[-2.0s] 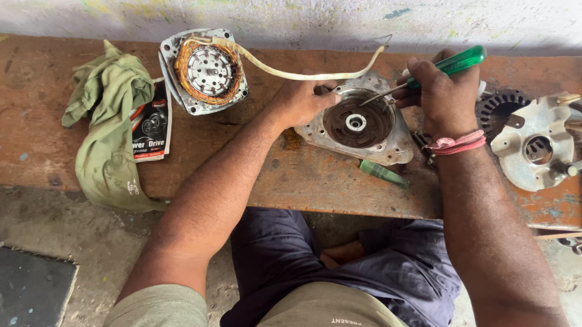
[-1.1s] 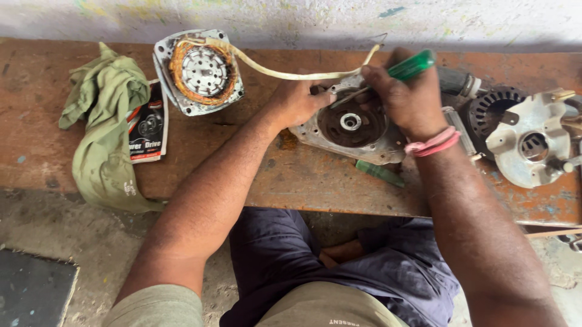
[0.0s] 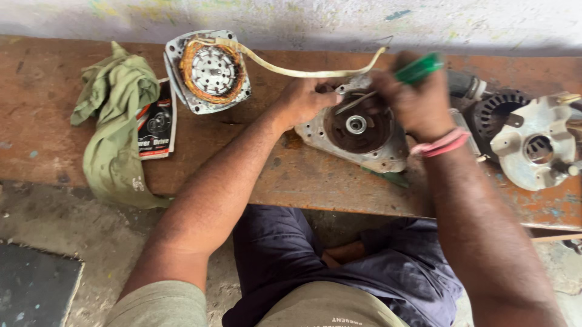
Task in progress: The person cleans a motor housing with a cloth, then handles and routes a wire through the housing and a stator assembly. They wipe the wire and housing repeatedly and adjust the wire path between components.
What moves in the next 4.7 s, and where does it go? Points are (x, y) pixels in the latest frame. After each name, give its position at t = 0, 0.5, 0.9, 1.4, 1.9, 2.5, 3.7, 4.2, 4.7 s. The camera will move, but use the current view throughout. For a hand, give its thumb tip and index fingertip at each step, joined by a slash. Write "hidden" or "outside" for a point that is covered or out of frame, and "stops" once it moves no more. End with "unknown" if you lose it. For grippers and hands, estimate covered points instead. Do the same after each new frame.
green-handled screwdriver: (393, 82) (446, 69) (477, 58) (485, 51) (477, 53) (465, 53) hidden hidden hidden
triangular metal motor housing: (356, 124) (358, 122) (353, 136) (370, 103) (359, 107) (341, 115) (341, 121) stops
olive green cloth: (118, 120) (118, 120) (118, 120) (118, 120) (118, 120) (118, 120) (99, 108) (180, 170) (277, 158)
left hand: (341, 101)/(336, 93) (346, 105)/(335, 88) (326, 122)/(318, 124) (334, 103)/(345, 85) (322, 119)/(344, 106) (306, 109)/(307, 91) (87, 108)/(71, 96) (129, 165)/(128, 153) (270, 170)/(273, 143)
right hand: (379, 74)/(386, 84) (447, 49)/(451, 59) (485, 35)/(488, 44) (501, 26)/(502, 34) (490, 28)/(489, 41) (456, 32)/(455, 45) outside unknown

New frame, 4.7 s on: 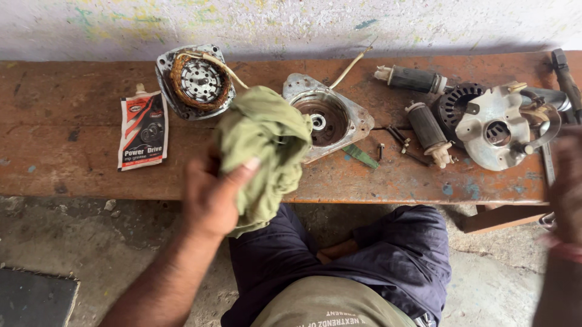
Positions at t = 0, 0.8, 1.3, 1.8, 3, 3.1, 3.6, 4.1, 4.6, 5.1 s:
triangular metal motor housing: (324, 118) (306, 121) (313, 82) (312, 74) (310, 91) (306, 89) (308, 87) (305, 91) (295, 83) (308, 84)
olive green cloth: (262, 153) (372, 119) (321, 135) (313, 132) (317, 142) (316, 142) (321, 136) (361, 130) (317, 153) (316, 155)
left hand: (257, 168)/(260, 144) (291, 110)/(283, 106) (310, 102)/(312, 83) (288, 57)/(334, 60) (292, 86)/(324, 76) (289, 85)/(321, 80) (296, 93)/(319, 54) (264, 68)/(312, 65) (269, 79)/(303, 79) (271, 78)/(306, 75)

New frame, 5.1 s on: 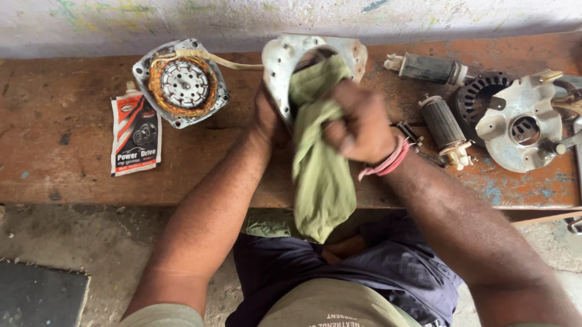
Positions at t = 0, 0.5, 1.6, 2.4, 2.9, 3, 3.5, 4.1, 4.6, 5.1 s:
triangular metal motor housing: (311, 74) (317, 66) (324, 73) (325, 70) (298, 76) (322, 76) (322, 80) (333, 81) (330, 82) (326, 81)
olive green cloth: (320, 154) (318, 149) (320, 174) (324, 166) (336, 125) (320, 157) (322, 159) (322, 162) (321, 166) (319, 161)
left hand: (272, 68)/(309, 63) (283, 77)/(318, 77) (301, 74)/(326, 54) (293, 80)/(321, 68) (276, 62)/(319, 59) (284, 65)/(324, 64) (296, 72)/(326, 78) (302, 71)/(320, 74) (307, 74)/(298, 36) (305, 71)/(293, 38)
right hand: (340, 121)/(331, 111) (332, 110)/(317, 87) (322, 121)/(306, 115) (334, 103)/(319, 106) (361, 86)/(361, 64) (322, 110)/(318, 81) (327, 97)/(331, 77) (317, 113)/(318, 91) (326, 125)/(312, 107) (331, 114)/(343, 88)

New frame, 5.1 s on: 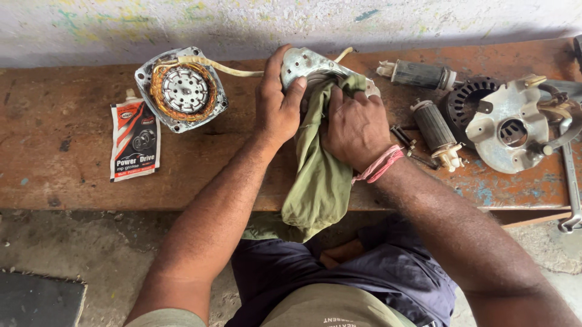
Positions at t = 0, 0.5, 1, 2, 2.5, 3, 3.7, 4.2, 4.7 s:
olive green cloth: (316, 165) (316, 164) (317, 180) (319, 157) (313, 173) (319, 168) (310, 173) (323, 179) (319, 159)
right hand: (327, 119)/(339, 95) (323, 116)/(324, 90) (322, 137)/(317, 129) (338, 109)/(340, 95) (319, 140)/(307, 124) (331, 116)/(330, 88) (319, 136)/(309, 111) (334, 134)/(337, 125) (342, 109)/(326, 104)

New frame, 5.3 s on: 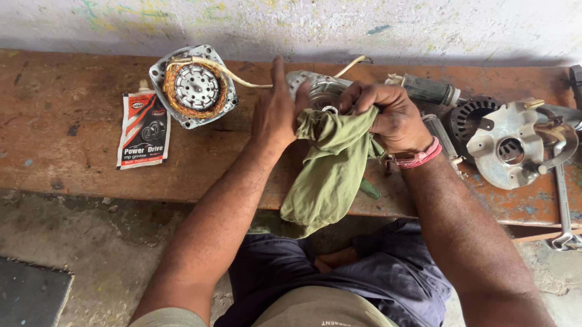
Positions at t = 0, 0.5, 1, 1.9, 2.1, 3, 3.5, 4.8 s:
triangular metal motor housing: (323, 98) (323, 107) (324, 117) (338, 124) (339, 126) (349, 125) stops
olive green cloth: (327, 168) (327, 170) (89, 157) (100, 117) stops
cream sleeved wire: (259, 85) (259, 85) (259, 85) (293, 92) (337, 80) (265, 113) (268, 121) (301, 145)
left hand: (305, 85)/(273, 62) (319, 171)/(309, 133) (37, 34)/outside (333, 63)/(324, 51) (340, 75)/(317, 60) (364, 73)/(369, 60) (371, 94)/(371, 91) (358, 87)/(359, 97)
right hand: (355, 123)/(361, 115) (362, 123)/(346, 122) (353, 90)/(365, 82) (364, 116)/(363, 94) (363, 115)/(364, 96) (380, 69)/(379, 68) (388, 71)/(390, 77) (390, 74)/(381, 75)

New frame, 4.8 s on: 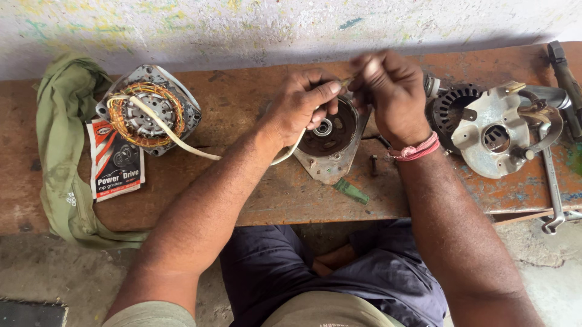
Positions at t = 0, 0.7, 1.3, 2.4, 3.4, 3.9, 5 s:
olive green cloth: (64, 147) (64, 147) (64, 147) (64, 147) (79, 150) (108, 211) (346, 142)
cream sleeved wire: (277, 160) (219, 156) (276, 157) (238, 147) (263, 141) (253, 142) (280, 106)
left hand: (337, 84)/(339, 94) (333, 79)/(329, 95) (338, 91)/(343, 104) (351, 93)/(342, 98) (44, 114)/(29, 104) outside (281, 115)/(275, 111)
right hand: (367, 68)/(358, 70) (334, 98)/(335, 80) (356, 71)/(354, 96) (374, 62)/(359, 85) (365, 60)/(357, 76) (384, 50)/(401, 34) (383, 70)/(373, 65)

